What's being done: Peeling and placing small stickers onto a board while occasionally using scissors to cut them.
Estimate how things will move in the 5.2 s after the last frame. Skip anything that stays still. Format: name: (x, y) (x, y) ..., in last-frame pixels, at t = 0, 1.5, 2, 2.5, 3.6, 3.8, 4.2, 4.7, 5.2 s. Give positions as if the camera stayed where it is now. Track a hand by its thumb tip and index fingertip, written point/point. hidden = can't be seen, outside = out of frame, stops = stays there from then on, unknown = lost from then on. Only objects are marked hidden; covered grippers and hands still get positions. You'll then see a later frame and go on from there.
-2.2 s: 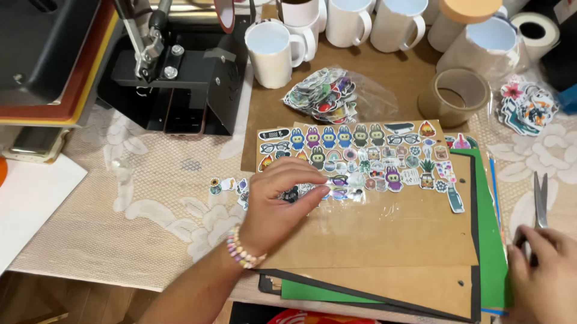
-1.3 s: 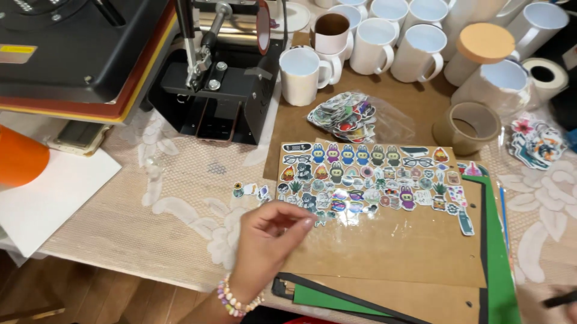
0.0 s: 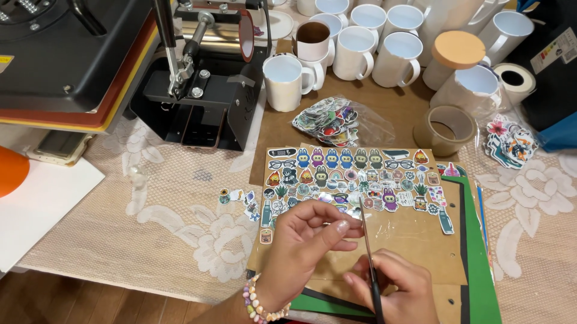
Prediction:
black-handled scissors: (371, 265) hidden hidden (519, 243) stops
round green sticker with white back: (224, 199) (224, 199) (245, 211) (275, 228) (327, 241) (327, 247) (323, 248) (330, 252) (324, 253)
left hand: (346, 227)/(346, 221) (221, 211)/(206, 180) (210, 214)/(232, 184) (266, 231)/(220, 173) (316, 255)/(307, 235) (310, 257)/(280, 223) (302, 288)/(308, 273) (318, 272)/(317, 259) (313, 261)/(293, 239)

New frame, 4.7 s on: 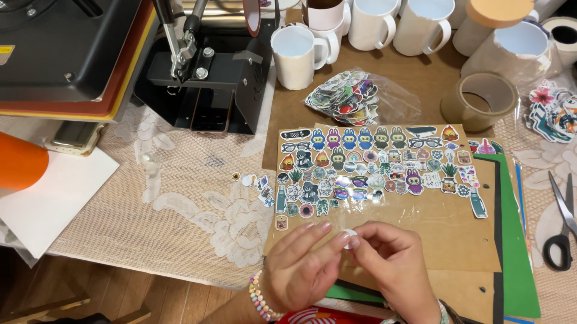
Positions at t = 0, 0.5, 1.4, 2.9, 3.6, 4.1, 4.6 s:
round green sticker with white back: (349, 238) (343, 240) (339, 269) (363, 198) (354, 207) (347, 206) (347, 207)
left hand: (336, 261)/(335, 248) (330, 250)/(309, 227) (331, 269)/(313, 243) (327, 250)/(319, 198) (343, 257)/(342, 202) (346, 265)/(338, 201) (346, 267)/(338, 203)
right hand: (350, 240)/(347, 243) (358, 243)/(345, 251) (341, 265)/(346, 268) (371, 199)/(368, 205) (358, 204)/(367, 220) (359, 207)/(364, 219) (358, 206)/(361, 218)

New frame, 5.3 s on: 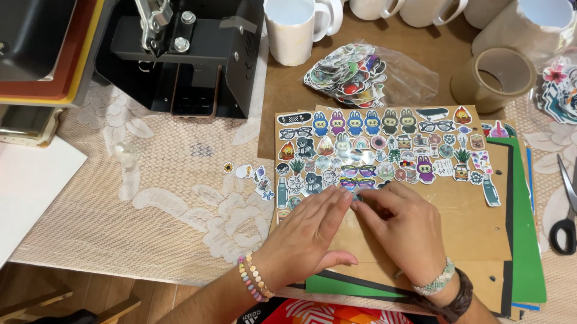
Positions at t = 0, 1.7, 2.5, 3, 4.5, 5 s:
black-handled scissors: (570, 207) hidden (435, 270) (429, 241) hidden hidden
left hand: (356, 263)/(348, 198) (378, 216)/(380, 211) (407, 230)/(407, 226) (402, 242)/(396, 212) (238, 191)/(241, 174) (244, 194)/(215, 163)

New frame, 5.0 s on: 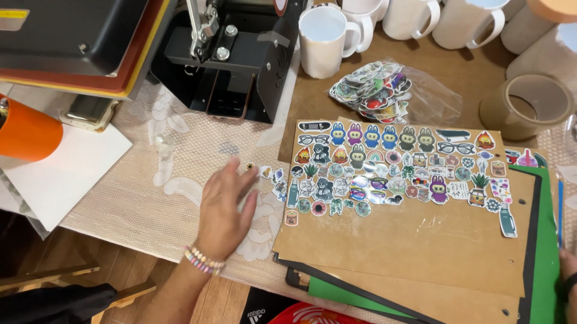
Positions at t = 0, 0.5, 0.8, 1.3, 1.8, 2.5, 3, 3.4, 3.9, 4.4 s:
black-handled scissors: hidden outside outside outside outside outside outside outside outside (547, 300)
round teal patterned sticker with white back: hidden (299, 217) (367, 301) (372, 302) (364, 278) (372, 211) (370, 212) stops
left hand: (257, 190)/(234, 158) (295, 227)/(273, 169) (351, 291)/(327, 236) (354, 295)/(337, 273) (352, 282)/(309, 228) (355, 237)/(365, 196) (357, 238)/(366, 199) (342, 224)/(344, 208) (335, 219)/(338, 206) (356, 233)/(365, 226)

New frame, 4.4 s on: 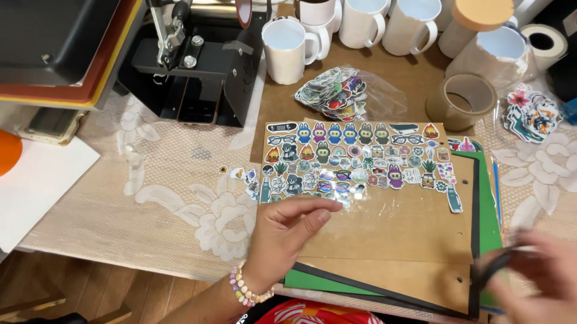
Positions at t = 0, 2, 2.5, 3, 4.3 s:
black-handled scissors: (500, 263) hidden hidden hidden (538, 214)
small white and brown sticker: (238, 173) (238, 173) (241, 177) (245, 182) (347, 211)
left hand: (329, 211)/(337, 205) (236, 194)/(224, 172) (235, 189)/(250, 157) (241, 185)/(181, 138) (337, 232)/(322, 256)

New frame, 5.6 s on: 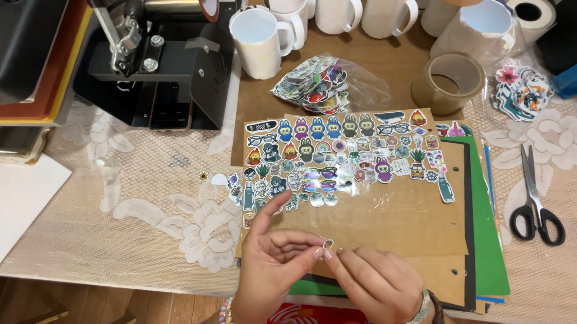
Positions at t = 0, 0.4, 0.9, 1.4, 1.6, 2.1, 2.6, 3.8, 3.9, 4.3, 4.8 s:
black-handled scissors: (533, 195) (533, 195) (533, 195) (533, 195) (533, 195) (533, 195) (533, 195) hidden hidden (416, 172) (401, 167)
small white and brown sticker: (327, 245) (322, 253) (334, 242) (366, 189) (360, 185) (362, 181) hidden hidden hidden hidden hidden
left hand: (323, 250)/(290, 194) (316, 254)/(291, 202) (306, 249)/(288, 199) (316, 230)/(307, 177) (333, 217)/(337, 155) (342, 215)/(362, 177) (356, 237)/(380, 193) (328, 195)/(333, 182) (337, 205)/(344, 181) (354, 239)/(363, 190) (353, 237)/(364, 197)
right hand: (341, 272)/(329, 253) (318, 256)/(330, 249) (334, 246)/(341, 234) (369, 200)/(370, 186) (363, 194)/(362, 178) (364, 189)/(367, 189) (393, 199)/(396, 173) unknown

